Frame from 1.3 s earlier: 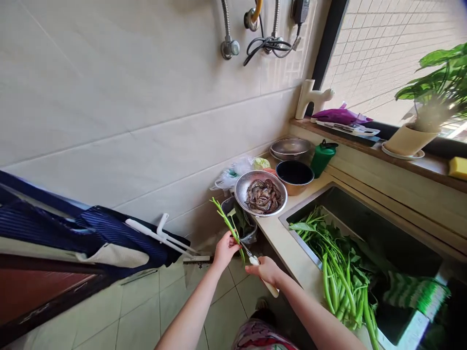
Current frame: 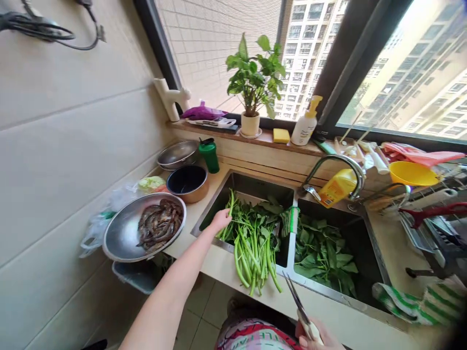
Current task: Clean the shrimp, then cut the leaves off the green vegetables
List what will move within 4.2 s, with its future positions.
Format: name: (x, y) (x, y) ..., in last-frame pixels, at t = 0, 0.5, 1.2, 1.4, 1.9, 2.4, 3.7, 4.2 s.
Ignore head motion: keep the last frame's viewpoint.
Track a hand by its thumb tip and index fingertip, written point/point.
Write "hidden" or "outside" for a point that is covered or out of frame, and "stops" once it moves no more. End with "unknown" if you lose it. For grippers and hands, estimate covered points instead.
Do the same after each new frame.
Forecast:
white-handled kitchen scissors: (306, 322) (336, 310) (369, 296) (367, 299) (382, 314) (368, 305) (356, 305) (367, 295)
long thick water spinach stalk: hidden (267, 240) (260, 219) (265, 216) (305, 242) (312, 246) (320, 234) (316, 235)
left hand: (229, 219)/(232, 219) (271, 229)/(269, 229) (268, 218)/(265, 220) (275, 216)/(267, 218) (309, 233)/(304, 235) (316, 242)/(313, 245) (327, 240)/(322, 242) (324, 240)/(319, 243)

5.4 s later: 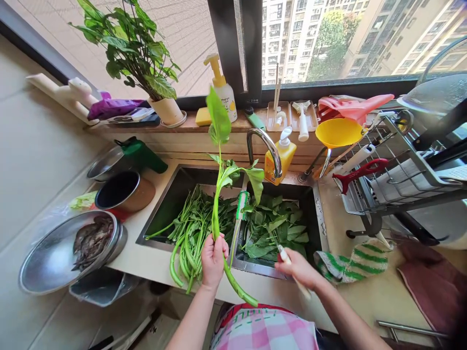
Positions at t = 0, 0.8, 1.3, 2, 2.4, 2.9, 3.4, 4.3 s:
white-handled kitchen scissors: (283, 255) (281, 276) (276, 287) (283, 288) (291, 276) (289, 271) (289, 269) (284, 279)
long thick water spinach stalk: (216, 229) (229, 239) (238, 255) (248, 255) (244, 255) (245, 262) (231, 267) (234, 269)
left hand: (220, 237)/(224, 239) (231, 248)/(231, 245) (236, 267)/(238, 258) (245, 270)/(250, 262) (242, 270)/(246, 261) (241, 278)/(246, 270) (223, 280)/(226, 272) (226, 287)/(230, 278)
right hand: (277, 263)/(281, 260) (270, 286)/(278, 288) (270, 309)/(273, 300) (273, 303)/(281, 299) (280, 285)/(287, 290) (279, 276)/(284, 286) (285, 281)/(280, 289) (278, 293)/(285, 298)

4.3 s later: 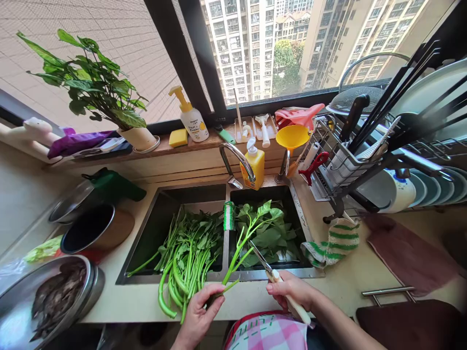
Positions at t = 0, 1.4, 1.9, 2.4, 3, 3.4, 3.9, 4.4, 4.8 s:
white-handled kitchen scissors: (273, 275) (268, 273) (258, 284) (247, 297) (263, 283) (266, 273) (266, 279) (276, 275) (257, 274)
long thick water spinach stalk: (225, 280) (161, 302) (137, 253) hidden hidden hidden hidden hidden hidden
slender water spinach stalk: hidden hidden hidden (172, 252) (171, 250) (154, 254) (220, 239) (227, 240) (222, 247)
left hand: (220, 300)/(222, 290) (160, 279)/(167, 276) (141, 232)/(144, 236) (173, 238)/(174, 240) (178, 241)/(174, 247) (153, 236)/(155, 236) (223, 234)/(220, 238) (230, 238)/(230, 239) (225, 249)/(225, 249)
right hand: (268, 290)/(277, 294) (261, 282)/(268, 293) unknown

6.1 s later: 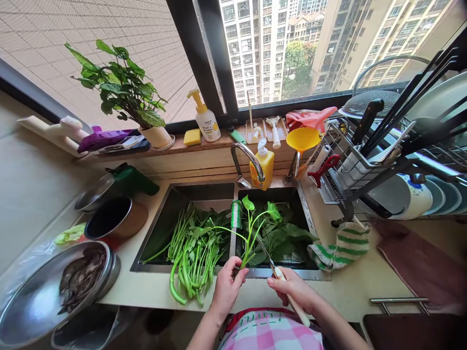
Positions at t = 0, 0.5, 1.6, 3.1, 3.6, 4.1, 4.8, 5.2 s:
white-handled kitchen scissors: (277, 272) (277, 272) (293, 284) hidden hidden hidden (267, 272) (270, 278)
slender water spinach stalk: (243, 263) (239, 265) (252, 271) (165, 237) hidden hidden hidden hidden
long curved water spinach stalk: hidden hidden hidden (180, 268) (182, 263) (174, 251) (113, 242) (183, 231)
left hand: (246, 268)/(243, 269) (242, 268)/(241, 270) (253, 273)/(253, 276) (175, 219)/(174, 220) (190, 237)/(183, 242) (178, 230)/(172, 236) (122, 220)/(122, 226) (179, 217)/(184, 221)
right hand: (267, 280)/(275, 283) (271, 284)/(277, 284) (290, 303)/(294, 301) unknown

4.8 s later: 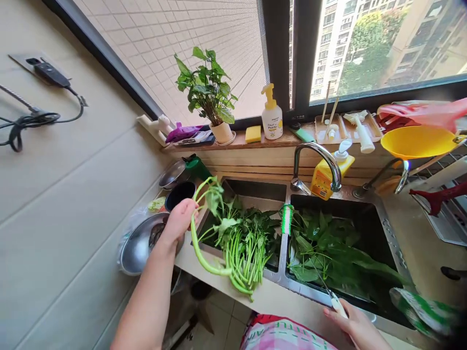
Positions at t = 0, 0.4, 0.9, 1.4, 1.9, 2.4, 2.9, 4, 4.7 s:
white-handled kitchen scissors: (336, 303) (346, 315) (351, 312) (347, 313) (346, 317) (359, 312) (359, 303) (358, 315) (360, 316)
long curved water spinach stalk: (193, 224) (252, 230) (282, 223) (289, 234) (298, 247) (305, 257) (309, 263) (299, 271) (297, 270)
left hand: (200, 206)/(200, 211) (251, 216)/(253, 221) (282, 223)/(282, 223) (291, 238)/(291, 234) (301, 249)/(302, 247) (309, 260)/(311, 262) (313, 267)/(314, 267) (301, 279)/(300, 278) (301, 275)/(301, 281)
right hand: (324, 304)/(336, 319) (333, 320)/(342, 328) (361, 333)/(368, 330) (353, 333)/(363, 333) (339, 332)/(352, 341) (344, 319)/(354, 329) (342, 308)/(358, 325) (343, 317)/(348, 332) (348, 319)/(348, 336)

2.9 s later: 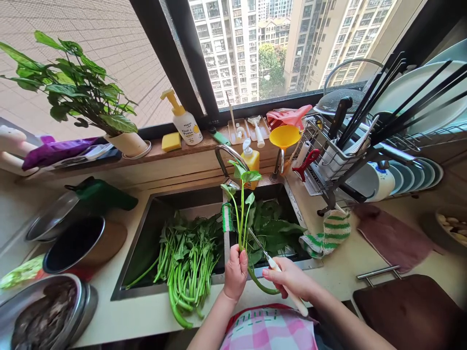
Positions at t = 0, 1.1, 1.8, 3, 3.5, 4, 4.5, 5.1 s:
white-handled kitchen scissors: (271, 262) (273, 272) (275, 272) hidden hidden hidden (265, 266) (266, 284)
long curved water spinach stalk: (242, 250) (235, 261) (233, 262) (143, 258) hidden hidden hidden hidden
hooked leafy water spinach stalk: hidden hidden hidden hidden (173, 284) (142, 285) (141, 277) (196, 253)
left hand: (242, 252)/(244, 252) (234, 268)/(235, 267) (233, 264)/(236, 270) (154, 234)/(154, 239) (174, 275)/(169, 281) (145, 287)/(149, 281) (144, 295)/(151, 280) (197, 260)/(205, 253)
right hand: (261, 274)/(273, 280) (263, 280)/(270, 290) (267, 279)/(271, 292) unknown

